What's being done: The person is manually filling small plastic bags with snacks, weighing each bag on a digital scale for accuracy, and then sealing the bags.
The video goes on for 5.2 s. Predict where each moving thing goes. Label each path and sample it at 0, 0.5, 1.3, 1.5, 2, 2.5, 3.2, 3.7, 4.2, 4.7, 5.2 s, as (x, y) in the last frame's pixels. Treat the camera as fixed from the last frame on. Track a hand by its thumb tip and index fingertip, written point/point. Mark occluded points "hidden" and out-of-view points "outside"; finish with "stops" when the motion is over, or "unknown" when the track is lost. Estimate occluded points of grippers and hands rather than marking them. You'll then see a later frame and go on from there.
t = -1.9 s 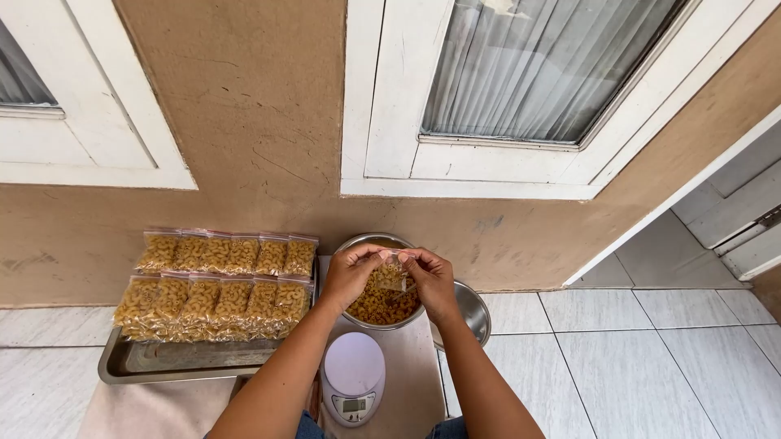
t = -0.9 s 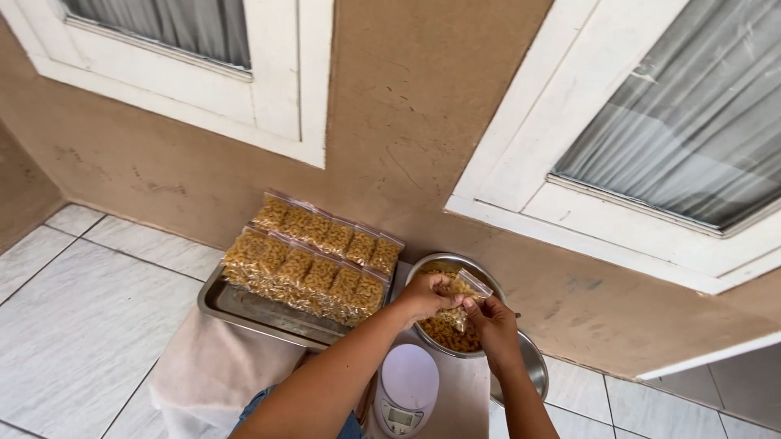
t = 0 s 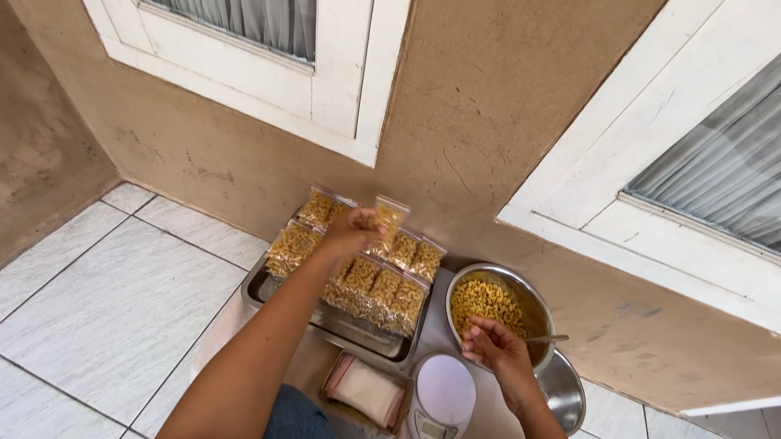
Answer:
small clear zip bag: hidden hidden hidden hidden (504, 330) (527, 304) (527, 316) (521, 317) (531, 329) (518, 337) (511, 330)
left hand: (383, 234)/(380, 216) (353, 220)/(350, 191) (382, 253)/(378, 232) (407, 293)/(409, 272) (501, 315)/(496, 303) (524, 310)/(512, 301) (521, 316)/(513, 312) (518, 319)/(514, 306) (535, 354)/(553, 312) (527, 368)/(537, 326) (521, 353)/(525, 321)
right hand: (476, 331)/(469, 321) (506, 365)/(502, 354) (392, 414)/(382, 400) (392, 409)/(396, 411) (536, 344)/(521, 335) (530, 313)/(533, 309) (539, 322)/(532, 321) (533, 328)/(525, 316) (545, 332)/(535, 333) (521, 348)/(519, 344) (522, 333)/(523, 342)

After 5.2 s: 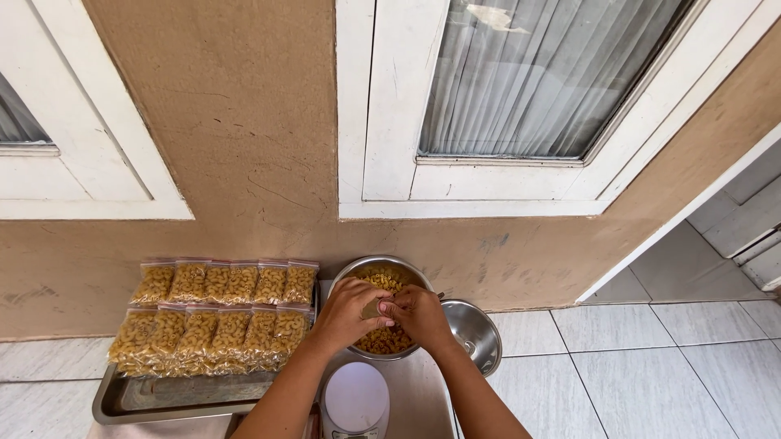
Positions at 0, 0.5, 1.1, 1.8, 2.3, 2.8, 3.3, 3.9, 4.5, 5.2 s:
small clear zip bag: (375, 309) (369, 291) (357, 283) (357, 283) (369, 296) (369, 295) (353, 282) (354, 284) (365, 296) (359, 286)
metal spoon: (439, 296) (416, 308) (408, 298) (415, 296) (424, 282) (424, 277) (400, 306) (422, 291) (424, 283) (410, 301)
left hand: (391, 324)/(387, 294) (378, 300)/(370, 275) (365, 291)/(355, 269) (366, 291)/(355, 268) (383, 309)/(372, 283) (380, 305)/(370, 283) (364, 289)/(352, 270) (366, 293)/(354, 270) (382, 310)/(371, 285) (371, 293)/(360, 273)
right hand: (383, 307)/(389, 314) (424, 298)/(426, 294) (415, 287)/(405, 292) (444, 279)/(432, 284) (450, 266)/(440, 267) (449, 263)/(440, 264) (407, 295)/(398, 300) (447, 275)/(438, 278) (450, 268)/(440, 270) (420, 285)/(416, 288)

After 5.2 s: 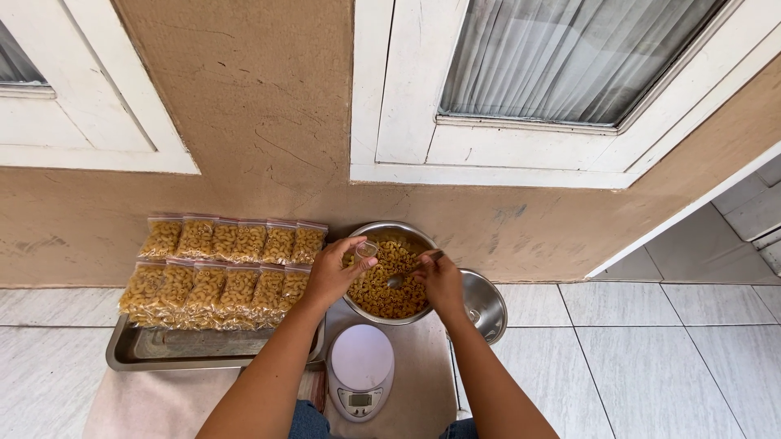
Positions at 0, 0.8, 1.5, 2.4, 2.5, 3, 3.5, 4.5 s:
metal spoon: (414, 270) (405, 273) (433, 252) (425, 261) (409, 274) (402, 278) (434, 259) (430, 246)
left hand: (377, 262)/(366, 241) (365, 255)/(354, 235) (387, 279)/(377, 252) (372, 257)/(363, 240) (374, 259)/(363, 238) (369, 257)/(357, 237) (375, 266)/(364, 243) (383, 276)/(373, 254)
right hand: (428, 255)/(423, 258) (432, 257)/(423, 262) (464, 240)/(451, 243) (441, 247)/(434, 251) (422, 258)/(416, 263) (426, 260)/(416, 266) (465, 245)/(454, 248) (458, 236)/(446, 237)

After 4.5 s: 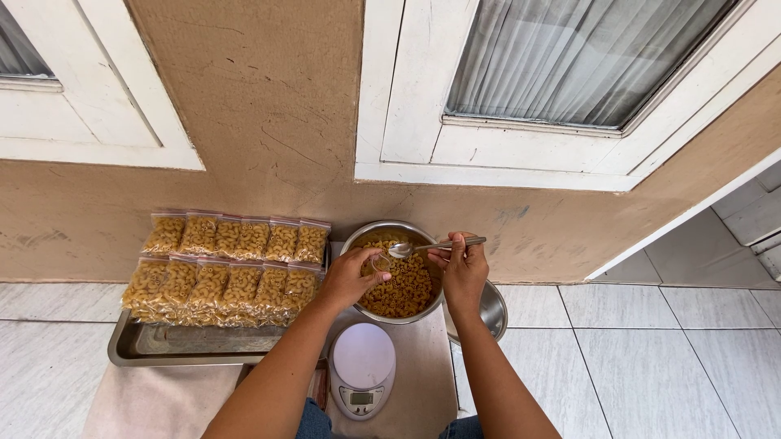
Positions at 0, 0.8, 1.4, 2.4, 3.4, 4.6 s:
small clear zip bag: (377, 265) (357, 244) (366, 252) (373, 258) (360, 246) (377, 262)
metal spoon: (436, 246) (405, 277) (437, 253) (438, 245) (413, 270) (432, 244)
left hand: (387, 275)/(377, 253) (369, 251)/(357, 232) (376, 259)/(366, 237) (382, 262)/(373, 244) (371, 253)/(360, 235) (387, 271)/(378, 247)
right hand: (464, 237)/(452, 238) (425, 264)/(416, 269) (470, 243)/(458, 244) (467, 235)/(455, 237) (439, 255)/(428, 260) (459, 236)/(446, 236)

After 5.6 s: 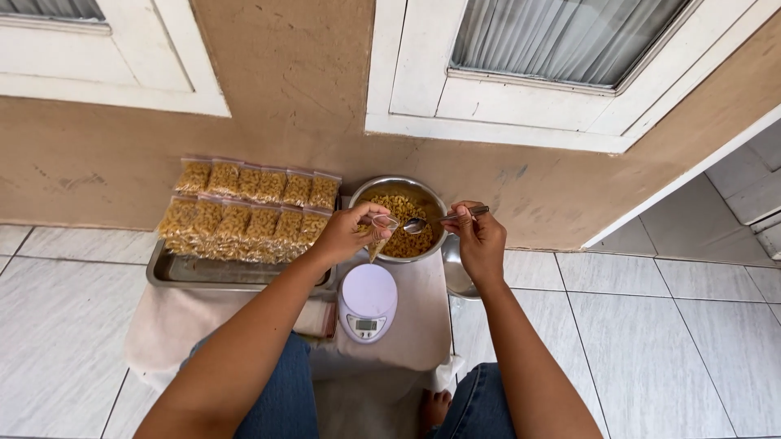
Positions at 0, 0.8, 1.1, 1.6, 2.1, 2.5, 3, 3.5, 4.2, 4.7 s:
small clear zip bag: (379, 234) (376, 287) (363, 285) (363, 285) (375, 286) (361, 247) (368, 212) (362, 209) (376, 286) (369, 291)
metal spoon: (443, 218) (401, 267) (414, 253) (441, 246) (439, 243) (414, 220) (416, 207) (431, 194) (451, 230) (484, 246)
left hand: (392, 231)/(387, 214) (387, 303)/(383, 271) (364, 270)/(361, 256) (364, 278)/(358, 263) (382, 298)/(376, 281) (380, 245)/(373, 237) (377, 221)/(370, 202) (370, 221)/(361, 203) (379, 300)/(378, 276) (358, 279)/(356, 261)
right hand: (464, 207)/(453, 209) (406, 254)/(405, 260) (423, 237)/(420, 243) (458, 229)/(450, 233) (460, 227)/(450, 231) (435, 210)/(424, 214) (442, 198)/(434, 196) (449, 190)/(440, 187) (470, 220)/(462, 217) (504, 236)/(495, 234)

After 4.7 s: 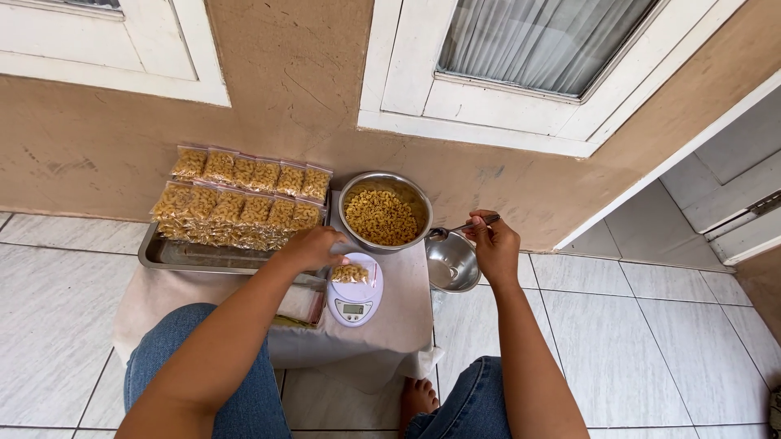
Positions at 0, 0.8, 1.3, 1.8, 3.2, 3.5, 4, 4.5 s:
small clear zip bag: (354, 273) (362, 277) (349, 270) (344, 222) (355, 270) (359, 272) (348, 273) (360, 272)
metal spoon: (461, 227) (456, 228) (429, 220) (389, 204) (441, 214) (450, 228) (445, 239) (429, 232)
left hand: (344, 261)/(342, 245) (363, 290)/(365, 260) (366, 274)/(357, 259) (357, 235)/(351, 215) (357, 284)/(353, 264) (364, 286)/(361, 256) (341, 257)/(338, 240) (363, 290)/(363, 253)
right hand: (479, 217)/(472, 216) (471, 217)/(465, 217) (451, 204)/(442, 204) (409, 189)/(400, 193) (460, 206)/(452, 206) (467, 218)/(459, 219) (463, 227)/(456, 227) (446, 221)/(440, 222)

